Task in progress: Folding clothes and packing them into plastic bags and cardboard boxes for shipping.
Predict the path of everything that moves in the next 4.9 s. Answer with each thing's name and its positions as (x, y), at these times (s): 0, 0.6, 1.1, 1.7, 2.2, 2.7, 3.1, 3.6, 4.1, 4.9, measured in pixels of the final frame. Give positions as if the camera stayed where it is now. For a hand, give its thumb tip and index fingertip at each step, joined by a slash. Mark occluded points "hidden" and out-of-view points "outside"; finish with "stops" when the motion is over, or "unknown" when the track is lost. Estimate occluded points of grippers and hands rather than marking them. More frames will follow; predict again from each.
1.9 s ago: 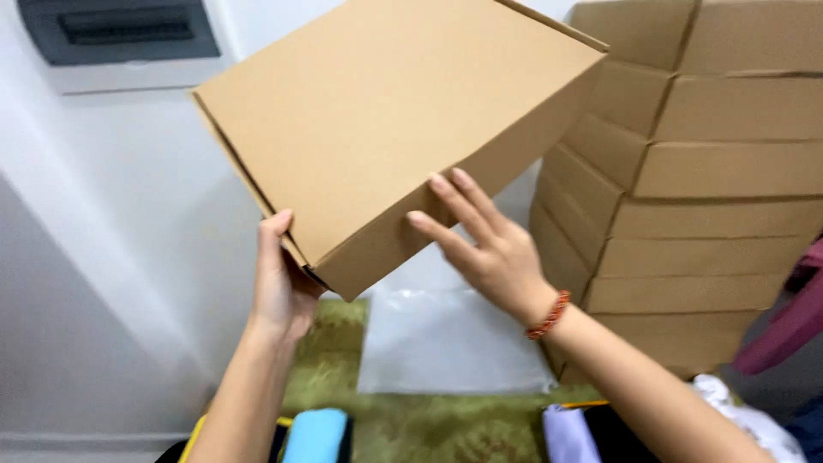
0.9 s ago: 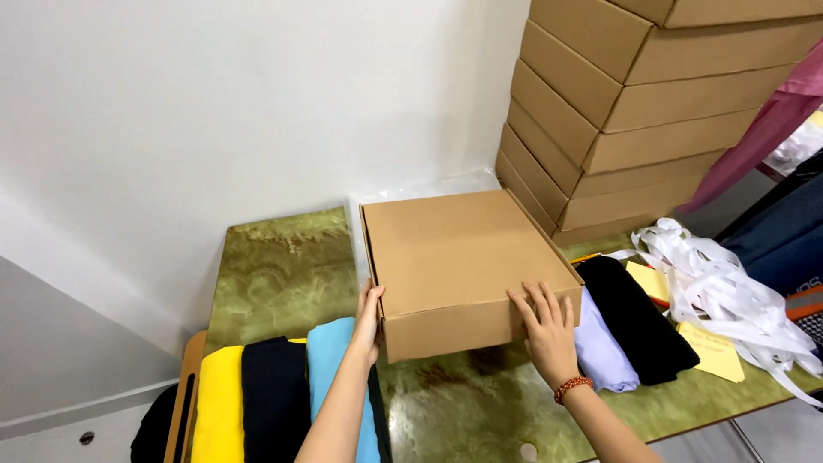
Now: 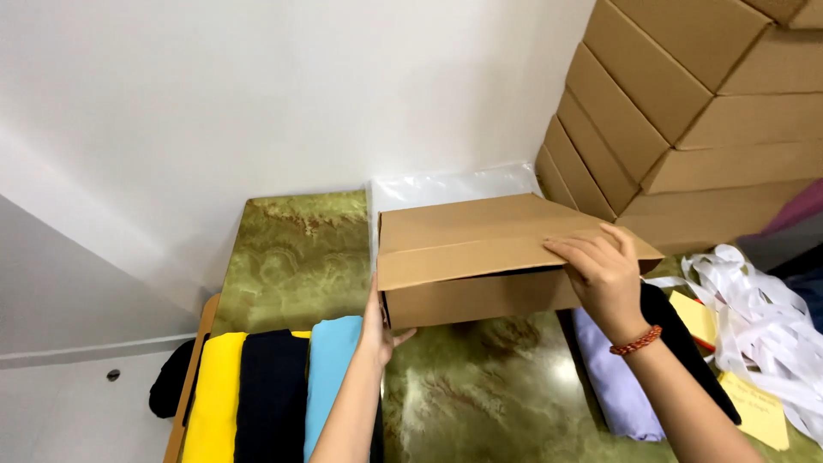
brown cardboard mailer box: (495, 261) (488, 238) (488, 234) (489, 235) (474, 231) (471, 231) (472, 230) (434, 214) (360, 218) (375, 195)
clear plastic zip bag: (453, 189) (453, 189) (453, 189) (453, 189) (453, 189) (453, 189) (453, 189) (453, 189) (453, 189) (508, 211)
left hand: (377, 264)/(387, 286) (397, 316)/(389, 298) (398, 308)/(389, 297) (396, 311)/(392, 301) (404, 325)/(391, 314) (401, 322)/(394, 310) (396, 307)/(396, 298) (357, 303)/(339, 303) (272, 298)/(279, 308) (287, 291)/(295, 293)
right hand: (560, 255)/(546, 245) (553, 150)/(521, 122) (557, 155)/(524, 120) (552, 155)/(521, 119) (516, 101)/(512, 47) (561, 246)/(574, 212) (586, 279)/(576, 280) (551, 294)/(549, 289) (517, 259)/(522, 260) (556, 262)/(565, 260)

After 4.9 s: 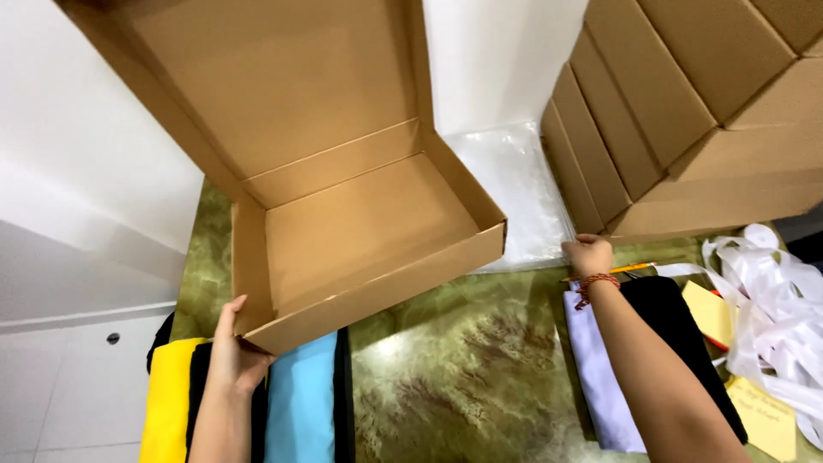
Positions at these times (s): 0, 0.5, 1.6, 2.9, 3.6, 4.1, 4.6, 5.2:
brown cardboard mailer box: (345, 180) (356, 194) (423, 223) (444, 240) stops
clear plastic zip bag: (508, 195) (525, 224) outside hidden hidden outside outside outside
left hand: (245, 299)/(257, 297) (260, 303)/(270, 302) (367, 331)/(363, 315) outside outside outside (218, 311)/(236, 292) outside
right hand: (564, 243)/(574, 239) (590, 224)/(586, 218) outside outside outside outside outside/(641, 435) outside/(535, 454)

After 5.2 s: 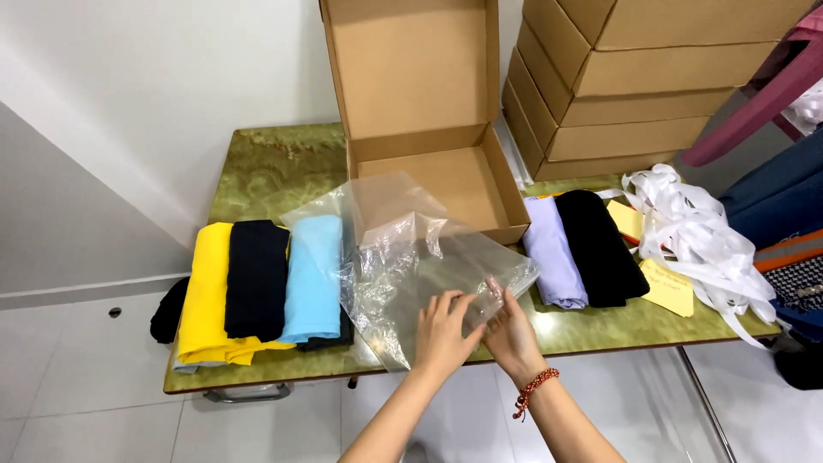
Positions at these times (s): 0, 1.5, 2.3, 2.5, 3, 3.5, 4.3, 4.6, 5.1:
clear plastic zip bag: (409, 264) (426, 272) (426, 272) (426, 272) (426, 272) (431, 272) (450, 256) (445, 256) (423, 255)
rolled dark navy garment: (257, 279) (257, 279) (261, 271) (266, 258) (451, 302) (560, 317) (516, 359) (498, 288) (421, 218)
left hand: (481, 328)/(475, 299) (373, 367)/(358, 349) (276, 295)/(242, 286) (268, 278)/(252, 274) (447, 337)/(416, 307) (468, 362)/(465, 346) (436, 323)/(473, 275) (446, 326)/(486, 300) (441, 309)/(501, 301)
right hand: (505, 287)/(490, 278) (291, 314)/(292, 278) (271, 280)/(288, 274) (287, 265)/(320, 253) (462, 284)/(450, 279) (567, 299)/(560, 288) (501, 333)/(500, 316) (502, 277)/(500, 273) (438, 203)/(401, 232)

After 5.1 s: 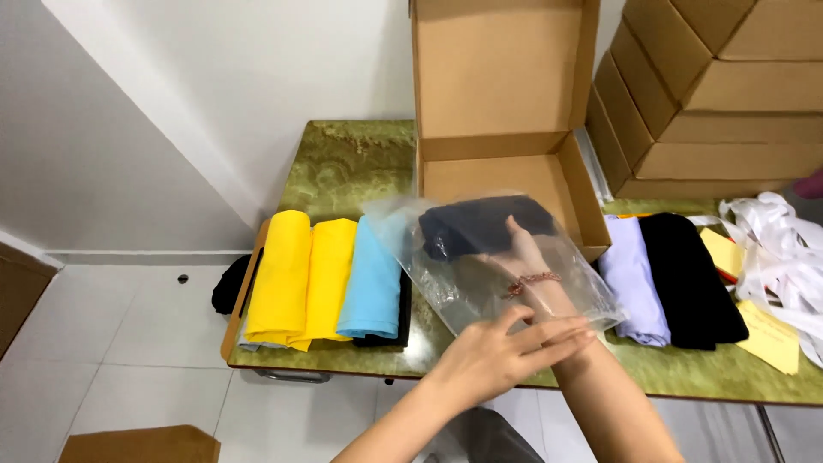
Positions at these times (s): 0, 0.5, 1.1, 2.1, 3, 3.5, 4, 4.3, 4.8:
clear plastic zip bag: (495, 270) (470, 210) (490, 221) (445, 251) (526, 255) (516, 264) (516, 266) (512, 267) (504, 270)
rolled dark navy garment: (486, 228) (450, 155) (461, 133) (396, 166) (511, 193) stops
left hand: (510, 330)/(584, 333) (453, 253)/(426, 237) (445, 299)/(450, 274) (409, 326)/(403, 301) (454, 288)/(458, 290) (465, 329)/(462, 334) (463, 349)/(460, 350) (454, 346)/(448, 349) (435, 315)/(413, 305)
right hand: (505, 214)/(463, 239) (466, 157)/(456, 162) (474, 130)/(467, 136) (408, 167)/(407, 171) (511, 243)/(514, 231) (499, 350)/(500, 378) (474, 347)/(472, 366) (550, 338)/(552, 353) (641, 296)/(637, 295)

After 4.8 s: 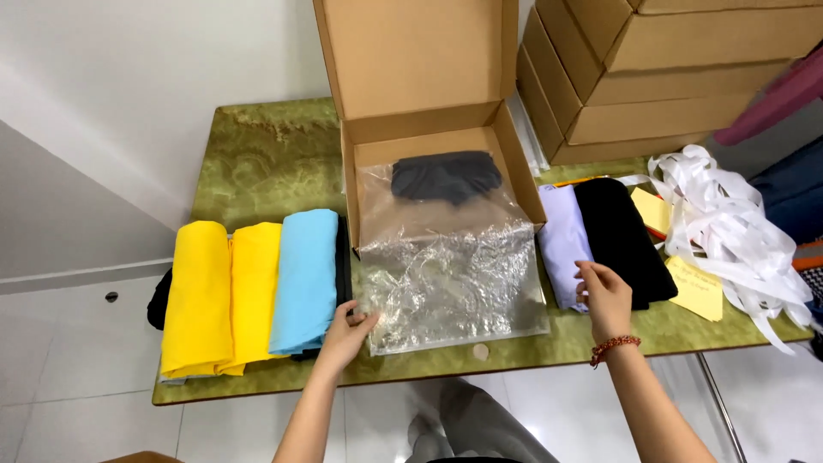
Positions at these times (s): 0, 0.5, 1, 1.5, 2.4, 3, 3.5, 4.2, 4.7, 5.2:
clear plastic zip bag: (446, 255) (452, 243) (453, 188) (441, 98) (437, 178) (435, 190) (436, 199) (437, 207) (442, 219) (444, 222)
rolled dark navy garment: (445, 176) (445, 176) (452, 161) (443, 88) (447, 164) (444, 171) (446, 183) (445, 188) (452, 206) (454, 213)
left hand: (378, 315)/(356, 305) (376, 243)/(356, 252) (366, 162)/(371, 173) (352, 100)/(354, 104) (379, 199)/(381, 213) (383, 221)/(385, 234) (377, 237)/(379, 244) (384, 220)/(380, 235) (391, 238)/(379, 237) (381, 235)/(378, 243)
right hand: (581, 266)/(577, 264) (519, 206)/(527, 205) (529, 141)/(527, 153) (530, 117)/(526, 123) (496, 201)/(505, 204) (502, 204)/(509, 207) (506, 207)/(513, 218) (500, 192)/(509, 201) (516, 212)/(518, 218) (474, 185)/(482, 185)

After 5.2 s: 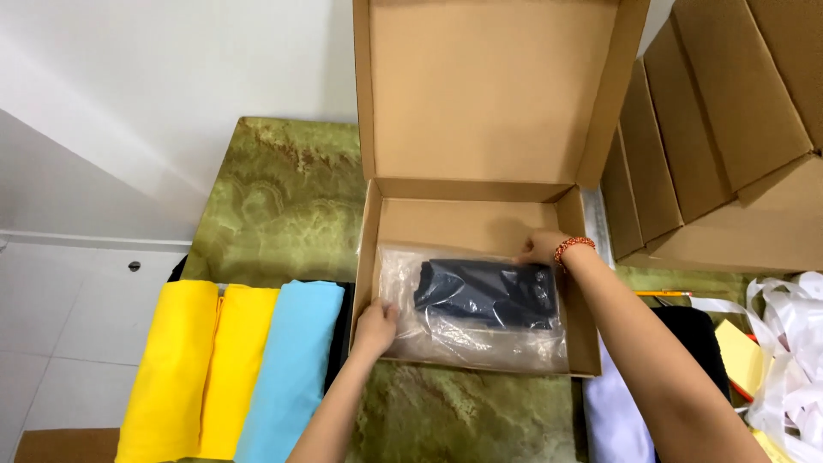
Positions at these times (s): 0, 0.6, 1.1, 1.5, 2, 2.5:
clear plastic zip bag: (471, 306) (471, 263) (473, 267) stops
rolled dark navy garment: (485, 292) (483, 249) stops
left hand: (394, 307)/(390, 312) (407, 278)/(399, 284) (450, 273)/(445, 243) (475, 282)/(461, 239) (457, 280)/(421, 230) (392, 292)/(377, 274)
right hand: (515, 264)/(525, 263) (494, 225)/(498, 211) (466, 266)/(466, 230) (463, 273)/(463, 234) (558, 169)/(579, 139) (584, 162)/(601, 136)

